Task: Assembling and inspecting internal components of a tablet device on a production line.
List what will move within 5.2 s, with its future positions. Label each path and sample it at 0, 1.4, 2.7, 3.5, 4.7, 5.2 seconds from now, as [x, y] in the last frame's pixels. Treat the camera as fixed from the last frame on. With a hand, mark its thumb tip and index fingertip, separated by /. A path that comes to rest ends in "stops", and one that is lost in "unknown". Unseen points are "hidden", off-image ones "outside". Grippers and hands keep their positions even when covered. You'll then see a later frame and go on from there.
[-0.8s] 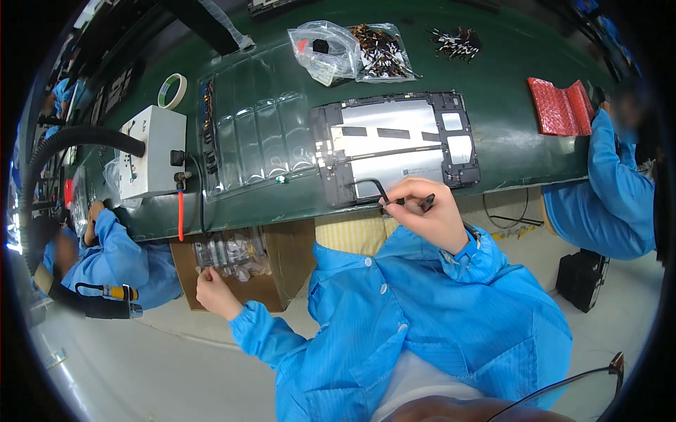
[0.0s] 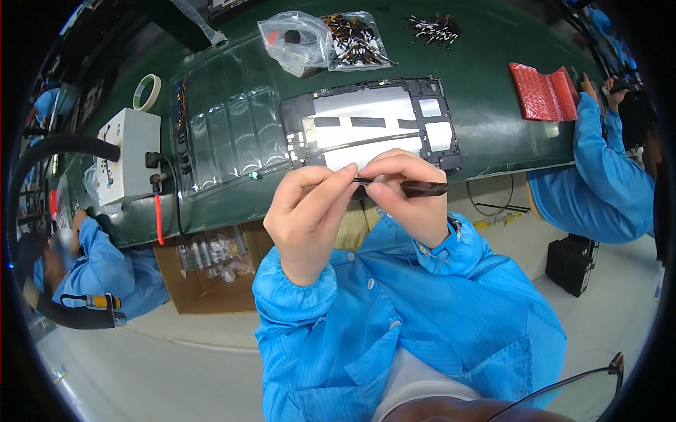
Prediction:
open tablet chassis: [370, 129] [370, 129] [365, 134] [379, 139] [381, 136] [386, 135]
black tweezers: [410, 188] [483, 192] [384, 127] [466, 89] [433, 107] [434, 105]
small black flex cable: [361, 180] hidden hidden [434, 83] [423, 90] [423, 89]
left hand: [349, 183]/[348, 165] [251, 187]/[254, 182] [352, 90]/[366, 59] [341, 110]/[364, 94] [357, 114]/[361, 106] [363, 112]/[362, 111]
right hand: [369, 189]/[363, 171] [437, 164]/[439, 157] [386, 107]/[380, 91] [440, 86]/[438, 77] [435, 100]/[432, 83] [435, 101]/[433, 81]

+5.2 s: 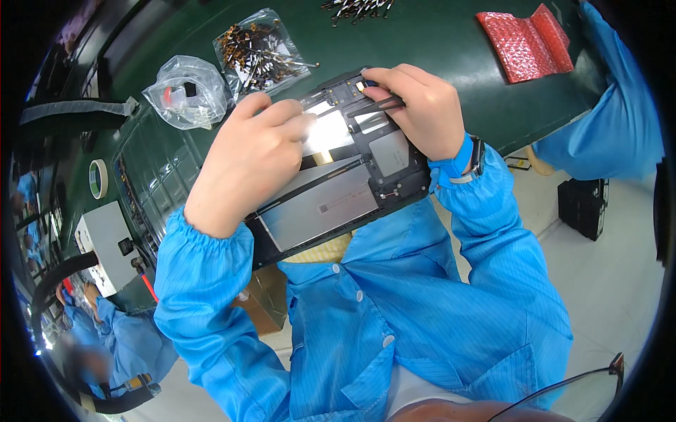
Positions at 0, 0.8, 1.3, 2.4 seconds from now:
open tablet chassis: [325, 167] [316, 167] [306, 177] [319, 184]
black tweezers: [380, 105] [500, 109] [319, 127] [335, 143]
left hand: [290, 149]/[290, 145] [271, 171]/[286, 142] [329, 259]/[341, 224] [338, 261]/[344, 228]
right hand: [382, 98]/[370, 75] [442, 98]/[420, 80] [333, 113]/[295, 105] [348, 140]/[307, 122]

